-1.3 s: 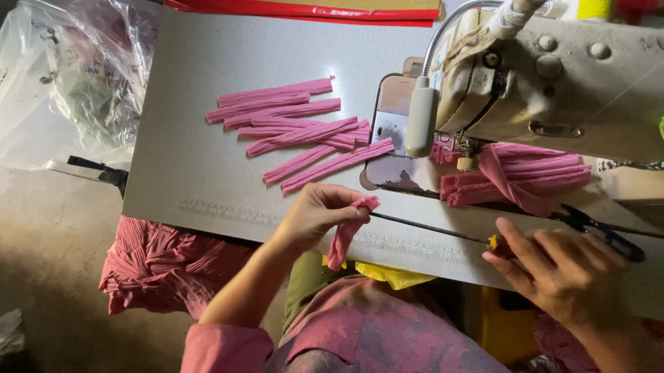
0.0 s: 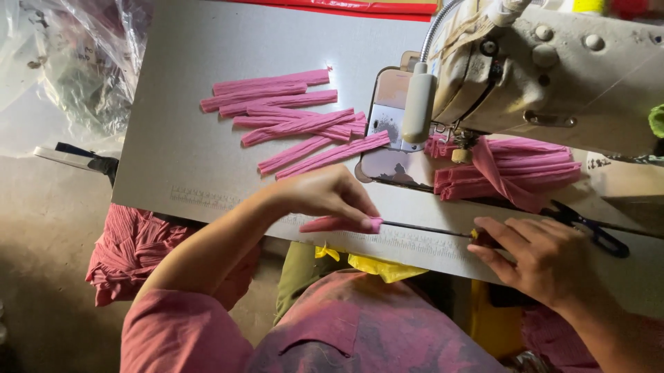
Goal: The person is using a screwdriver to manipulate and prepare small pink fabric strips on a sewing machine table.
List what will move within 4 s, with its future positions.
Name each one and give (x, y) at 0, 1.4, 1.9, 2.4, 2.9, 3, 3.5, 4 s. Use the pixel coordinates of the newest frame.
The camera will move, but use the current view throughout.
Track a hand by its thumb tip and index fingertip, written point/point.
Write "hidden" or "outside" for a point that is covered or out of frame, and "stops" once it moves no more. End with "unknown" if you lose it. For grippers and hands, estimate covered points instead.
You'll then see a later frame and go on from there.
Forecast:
screwdriver with black and yellow handle: (448, 232) (380, 220) (412, 216) (460, 267) (442, 247) (435, 245) (400, 227) (391, 230)
pink fabric strip: (340, 224) (195, 6) (267, 97) (354, 234) (389, 208) (387, 204) (404, 240) (389, 234)
left hand: (372, 229)/(379, 226) outside/(167, 8) (262, 108)/(287, 116) (362, 240)/(363, 228) (383, 242)/(372, 195) (299, 211)/(308, 220) (409, 256)/(435, 257) (390, 233)/(414, 235)
right hand: (471, 248)/(480, 223) (399, 243)/(395, 250) (433, 245)/(430, 227) (491, 297)/(502, 264) (469, 278)/(465, 257) (460, 277)/(455, 259) (422, 265)/(422, 288) (416, 265)/(394, 268)

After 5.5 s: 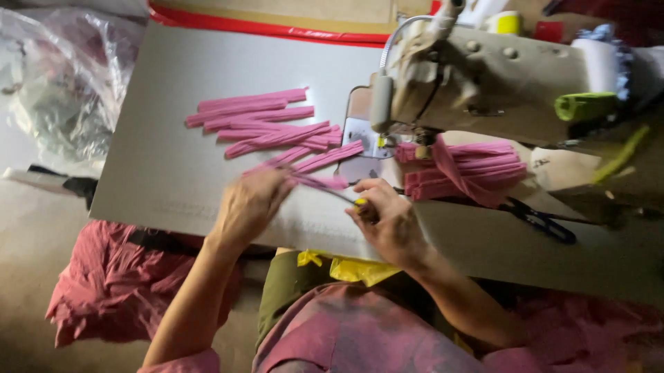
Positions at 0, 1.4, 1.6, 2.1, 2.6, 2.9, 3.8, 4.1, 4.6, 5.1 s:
screwdriver with black and yellow handle: (338, 196) (406, 222) (408, 216) (414, 216) (416, 217) (418, 217) (444, 213) (445, 211) stops
pink fabric strip: (301, 177) (280, 148) stops
pink fabric strip: (456, 176) (279, 214) (320, 204) (322, 197) (321, 207) (323, 208) (324, 214) (329, 207) (332, 211) (357, 202)
left hand: (297, 185)/(289, 187) (317, 173)/(324, 187) (321, 187)/(339, 175) (327, 197)/(323, 177) (324, 199)/(310, 187) (328, 203)/(313, 188) (345, 208)/(352, 194) (342, 193)/(336, 176) (346, 199)/(338, 183) (362, 206)/(371, 195)
right hand: (347, 206)/(359, 208) (427, 244)/(435, 229) (433, 239)/(445, 222) (439, 233)/(453, 214) (439, 231)/(454, 213) (443, 233)/(458, 214) (468, 222)/(483, 204) (469, 219)/(485, 203) (467, 219)/(484, 202) (464, 214)/(480, 198)

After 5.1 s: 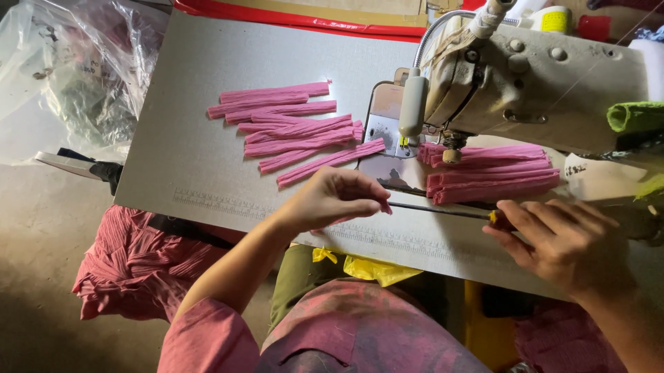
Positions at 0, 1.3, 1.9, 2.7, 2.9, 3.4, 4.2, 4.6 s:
screwdriver with black and yellow handle: (463, 214) (457, 224) (450, 226) (375, 206) (366, 206) (361, 208) (331, 216) (292, 173)
pink fabric strip: (373, 206) (352, 228) (364, 219) (322, 148) (340, 153) (340, 166) (240, 196) (305, 228)
left hand: (379, 210)/(388, 199) (379, 220)/(389, 222) (385, 208)/(395, 213) (318, 145)/(343, 149) (337, 168)/(366, 182) (354, 185)/(365, 178) (226, 204)/(233, 171) (263, 286)/(260, 298)
right hand: (486, 223)/(504, 208) (480, 233)/(491, 218) (468, 237)/(480, 218) (392, 232)/(392, 219) (380, 226)/(367, 232) (376, 226)/(362, 231) (330, 252)/(340, 248) (291, 233)/(308, 223)

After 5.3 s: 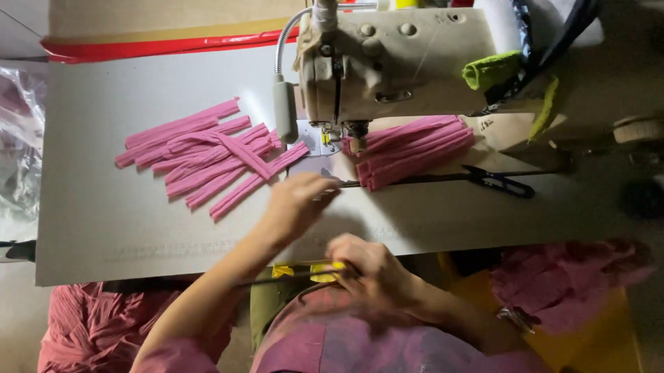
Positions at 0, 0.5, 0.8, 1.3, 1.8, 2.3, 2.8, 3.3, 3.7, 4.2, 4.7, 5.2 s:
screwdriver with black and yellow handle: (306, 274) (380, 276) (363, 238) (359, 217) (366, 208) (365, 204) (364, 204) (374, 207) (381, 208) (389, 210) stops
pink fabric strip: hidden (392, 174) (249, 212) (252, 234) (261, 225) (263, 226) (266, 226) (262, 230) (279, 223) (271, 231) (282, 237) (281, 238)
left hand: (340, 192)/(337, 188) (350, 185)/(341, 201) (258, 238)/(258, 210) (246, 212)/(279, 204) (260, 206)/(271, 212) (266, 204)/(269, 220) (270, 204)/(272, 219) (277, 215)/(278, 221) (288, 221)/(296, 212) (286, 223)/(293, 223) (298, 229)/(313, 217) (306, 228)/(326, 208)
right hand: (339, 270)/(337, 267) (392, 276)/(396, 277) (375, 262)/(382, 249) (383, 237)/(386, 215) (390, 225)/(400, 199) (385, 219)/(393, 193) (385, 218)/(393, 193) (396, 218)/(404, 191) (402, 216)/(411, 191) (410, 217)/(419, 192) stops

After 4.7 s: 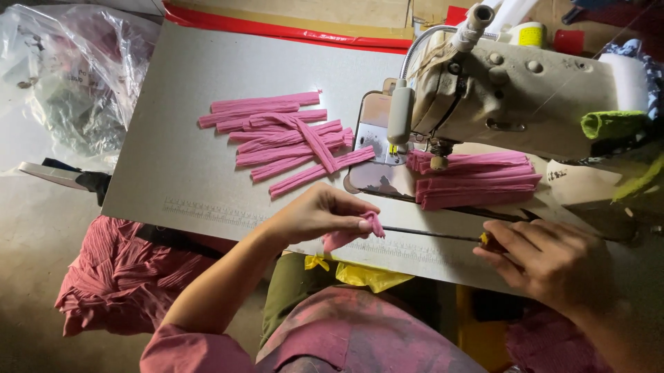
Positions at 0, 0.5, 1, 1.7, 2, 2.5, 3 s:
screwdriver with black and yellow handle: (454, 237) (456, 236) (450, 227) (392, 227) (378, 228) (357, 229) (360, 222)
pink fabric strip: (351, 231) (350, 232) (388, 214) (335, 182) (353, 184) (332, 196) (336, 193)
left hand: (370, 229)/(383, 221) (379, 230)/(397, 216) (385, 218)/(400, 216) (329, 184)/(356, 187) (354, 196)/(382, 195) (314, 175)/(338, 185) (330, 196)/(354, 200)
right hand: (479, 249)/(489, 228) (479, 248)/(490, 227) (474, 241)/(485, 221) (404, 253)/(406, 237) (389, 243)/(376, 251) (372, 249)/(360, 255) (376, 244)/(369, 247)

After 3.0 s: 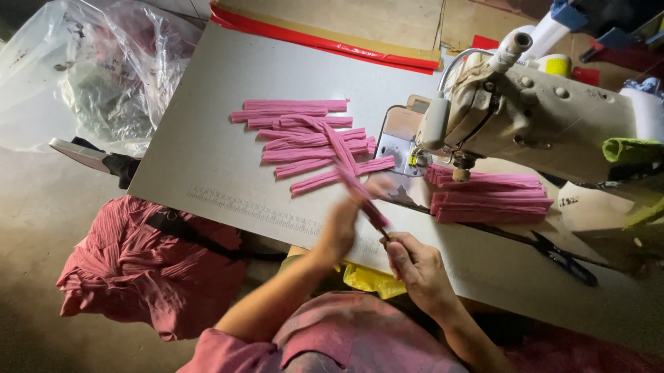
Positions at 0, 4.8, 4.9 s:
screwdriver with black and yellow handle: (378, 224) (400, 209) (400, 209)
pink fabric strip: (359, 193) (375, 63) (335, 74)
left hand: (355, 194)/(378, 200) (410, 3)/(416, 7) (344, 35)/(369, 38)

